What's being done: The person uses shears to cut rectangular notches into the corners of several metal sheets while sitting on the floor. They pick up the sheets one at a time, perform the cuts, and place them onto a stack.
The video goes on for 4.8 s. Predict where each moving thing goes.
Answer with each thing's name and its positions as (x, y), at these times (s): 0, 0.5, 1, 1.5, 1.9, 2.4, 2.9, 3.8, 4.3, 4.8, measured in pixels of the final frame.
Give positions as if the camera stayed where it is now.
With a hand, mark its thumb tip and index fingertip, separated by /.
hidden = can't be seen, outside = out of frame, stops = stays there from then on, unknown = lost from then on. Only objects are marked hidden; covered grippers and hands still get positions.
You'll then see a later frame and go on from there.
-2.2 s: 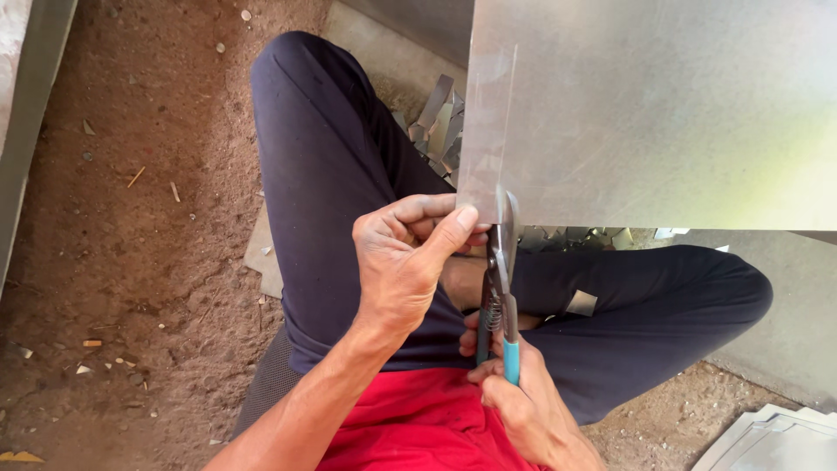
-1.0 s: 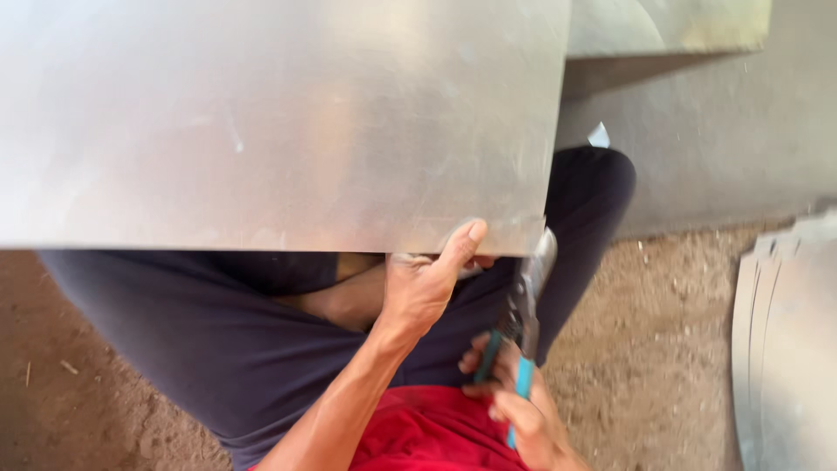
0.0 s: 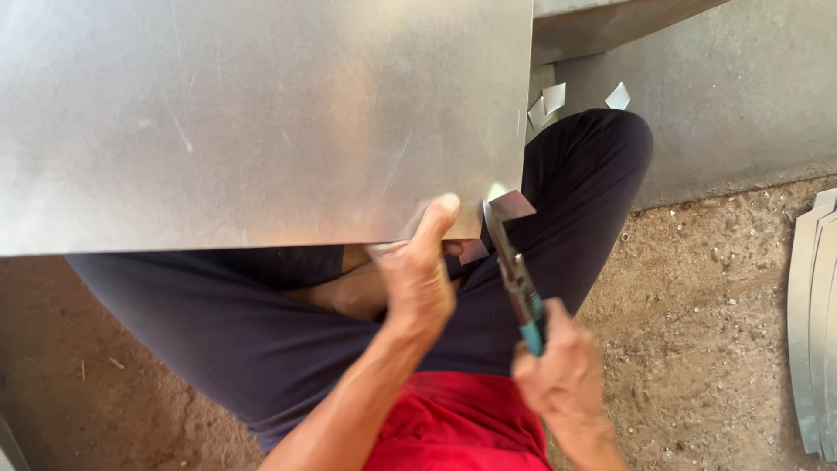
teal-handled metal shears: (517, 277) (490, 295) (409, 312) (373, 293) (385, 291) (420, 314) (514, 285) (528, 284) (496, 336) (496, 336)
silver metal sheet: (262, 124) (227, 127) (341, 109) (283, 140) (275, 148) (298, 116) (325, 87) (312, 87) (198, 29) (374, 67)
left hand: (458, 180)/(449, 175) (250, 197)/(246, 188) (268, 263)/(283, 253) (271, 260)/(281, 250) (270, 261)/(281, 251) (238, 223)/(280, 248) (511, 199)/(511, 194) (479, 191)/(466, 184) (495, 236)/(482, 222) (251, 198)/(256, 181)
right hand: (529, 338)/(529, 329) (500, 351)/(496, 348) (437, 402)/(413, 371) (402, 388)/(380, 334) (412, 365)/(404, 360) (456, 384)/(442, 360) (487, 359)/(472, 309) (535, 344)/(545, 326) (529, 225)/(526, 210) (598, 293)/(594, 270)

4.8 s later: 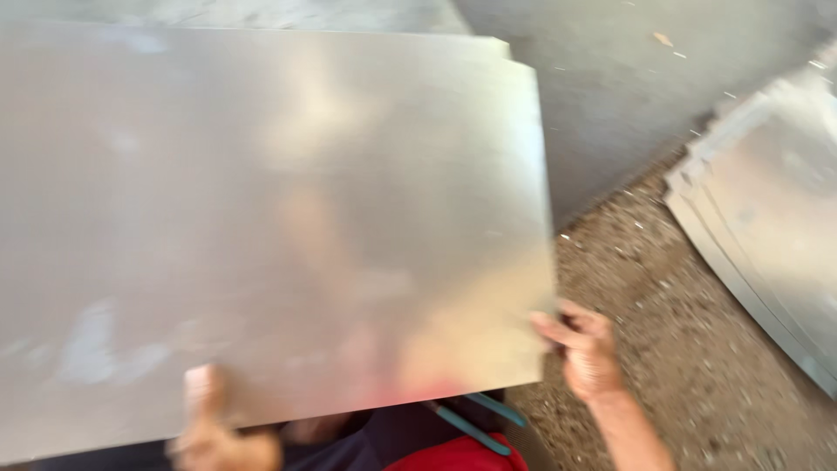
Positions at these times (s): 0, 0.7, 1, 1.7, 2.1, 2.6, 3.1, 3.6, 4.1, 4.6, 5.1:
teal-handled metal shears: (473, 416) (473, 416) (473, 416) (473, 416) (473, 416) (473, 416) (473, 416) (457, 387) (471, 375) (447, 326) (361, 408)
silver metal sheet: (275, 229) (692, 325) (560, 282) stops
silver metal sheet: hidden hidden hidden outside outside outside (208, 234) (261, 201) (261, 201) (197, 248) (186, 262)
left hand: (227, 352)/(231, 338) (615, 331)/(587, 328) (625, 362)/(620, 356) outside outside outside (264, 346)/(288, 342) (416, 318)/(422, 289) (421, 308)/(408, 278) outside (183, 450)/(192, 433)
right hand: (541, 323)/(536, 304) (714, 456)/(724, 457) (667, 358)/(676, 348) outside outside (246, 430)/(242, 405) (422, 328)/(441, 324) (515, 430)/(508, 371) (525, 401)/(513, 363) (478, 390)/(459, 377) (433, 453)/(394, 421)

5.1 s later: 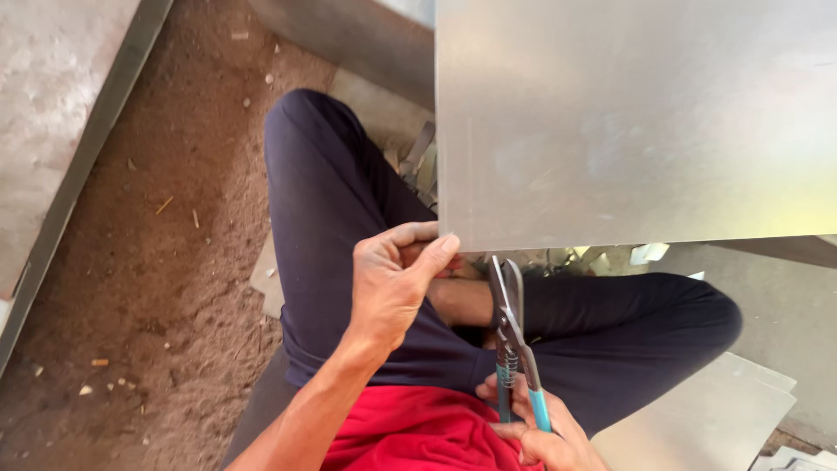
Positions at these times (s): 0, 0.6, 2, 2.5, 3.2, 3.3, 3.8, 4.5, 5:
teal-handled metal shears: (513, 340) (507, 309) (585, 370) (591, 369) (596, 373) (596, 381) (520, 341) (508, 319) (565, 376)
silver metal sheet: (634, 124) (609, 140) (525, 161) (527, 168) (469, 125) (454, 125) (641, 158) (623, 161) (632, 182)
left hand: (455, 233)/(458, 225) (466, 232)/(472, 227) (624, 301)/(624, 299) (631, 304)/(630, 300) (460, 165)/(461, 181) (304, 110)/(319, 118) (461, 233)/(467, 230) (475, 239)/(476, 239) (538, 217)/(532, 257)
right hand: (533, 432)/(503, 368) (503, 394)/(484, 352) (560, 435)/(547, 382) (557, 419)/(546, 410) (575, 430)/(569, 420) (567, 441)/(556, 431) (515, 423)/(485, 383) (495, 396)/(490, 393) (579, 463)/(548, 424)

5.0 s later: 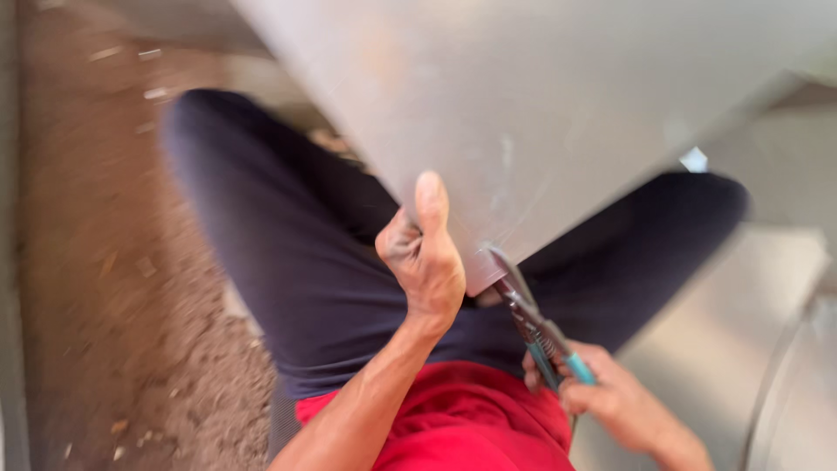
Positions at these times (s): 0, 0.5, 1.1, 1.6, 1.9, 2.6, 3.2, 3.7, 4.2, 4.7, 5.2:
teal-handled metal shears: (531, 321) (575, 282) (580, 274) (610, 313) (579, 301) (453, 295) (451, 273) (470, 279) (570, 315) (590, 296) (597, 331)
silver metal sheet: (523, 105) (446, 91) (459, 100) (386, 86) (355, 76) (476, 59) (474, 73) (479, 81) (441, 110) (459, 112) (400, 89)
left hand: (432, 185)/(444, 227) (601, 200)/(599, 199) (605, 197)/(603, 194) (625, 219)/(600, 194) (84, 126)/(118, 98) (352, 224)/(356, 212) (366, 225)/(372, 217) (322, 140)/(340, 194) (596, 227)/(594, 223) (607, 227)/(605, 222) (620, 228)/(595, 214)
right hand: (563, 403)/(528, 372) (544, 354)/(530, 302) (545, 329)/(537, 324) (578, 353)/(570, 345) (562, 353)/(560, 351) (486, 380)/(444, 334) (480, 352)/(451, 332) (501, 347)/(487, 339) (543, 387)/(521, 339) (567, 368)/(551, 354) (585, 373)/(577, 363)

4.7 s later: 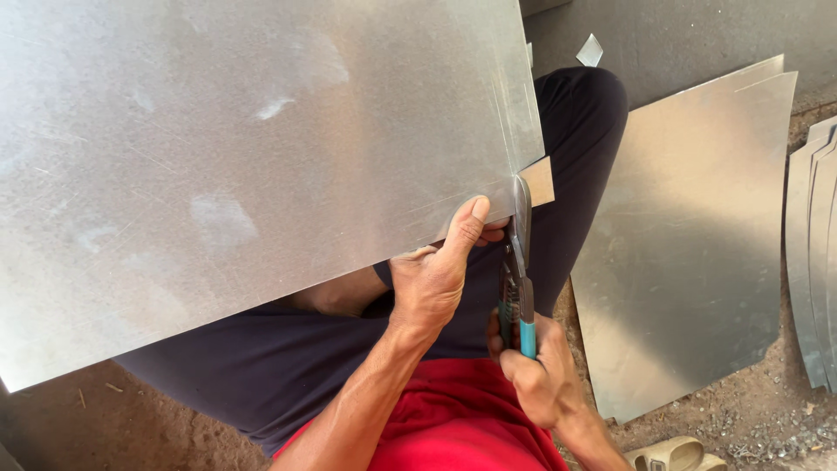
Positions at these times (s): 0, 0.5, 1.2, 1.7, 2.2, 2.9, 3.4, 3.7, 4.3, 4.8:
teal-handled metal shears: (518, 272) (539, 305) (428, 311) (382, 302) (397, 299) (507, 278) (510, 261) (535, 279) (521, 309) (487, 351)
silver metal sheet: (262, 157) (146, 177) (47, 243) (87, 218) outside (271, 135) (273, 141) (255, 121) (23, 149) outside
left hand: (481, 210)/(484, 201) (485, 211)/(467, 198) (240, 301)/(243, 289) (251, 288)/(261, 275) (191, 200)/(221, 261) (485, 190)/(489, 181) (482, 193)/(487, 185) (467, 192)/(465, 185) (462, 222)/(441, 209) (408, 266)/(403, 254)
right hand: (507, 361)/(495, 347) (535, 355)/(527, 346) (454, 409)/(430, 361) (407, 403)/(385, 365) (423, 378)/(425, 380) (487, 357)/(469, 308) (486, 341)/(474, 328) (551, 323)/(556, 320) (505, 340)/(512, 330) (502, 333)/(513, 319)

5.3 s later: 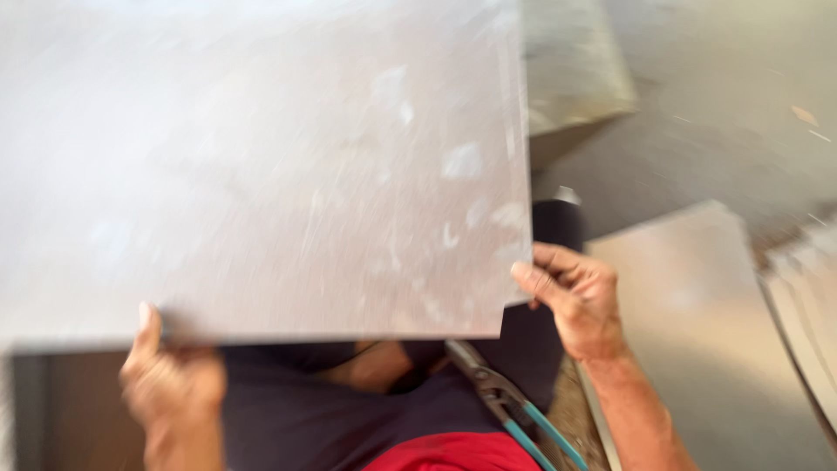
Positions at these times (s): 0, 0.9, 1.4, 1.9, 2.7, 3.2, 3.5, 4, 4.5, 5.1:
silver metal sheet: (693, 340) (693, 340) (693, 340) outside outside hidden hidden hidden hidden hidden
silver metal sheet: (262, 170) (732, 370) (710, 376) (732, 393) outside outside hidden hidden hidden hidden
silver metal sheet: hidden hidden hidden hidden hidden hidden outside outside outside (249, 218)
left hand: (136, 312)/(156, 294) (649, 315)/(641, 316) (591, 321)/(548, 309) (648, 337)/(627, 323) outside (535, 294)/(541, 285) (243, 455)/(251, 434) outside outside (289, 351)/(280, 351)
right hand: (525, 279)/(520, 262) outside outside outside outside (657, 279)/(650, 266) (401, 360)/(389, 354) outside outside (568, 256)/(569, 245)

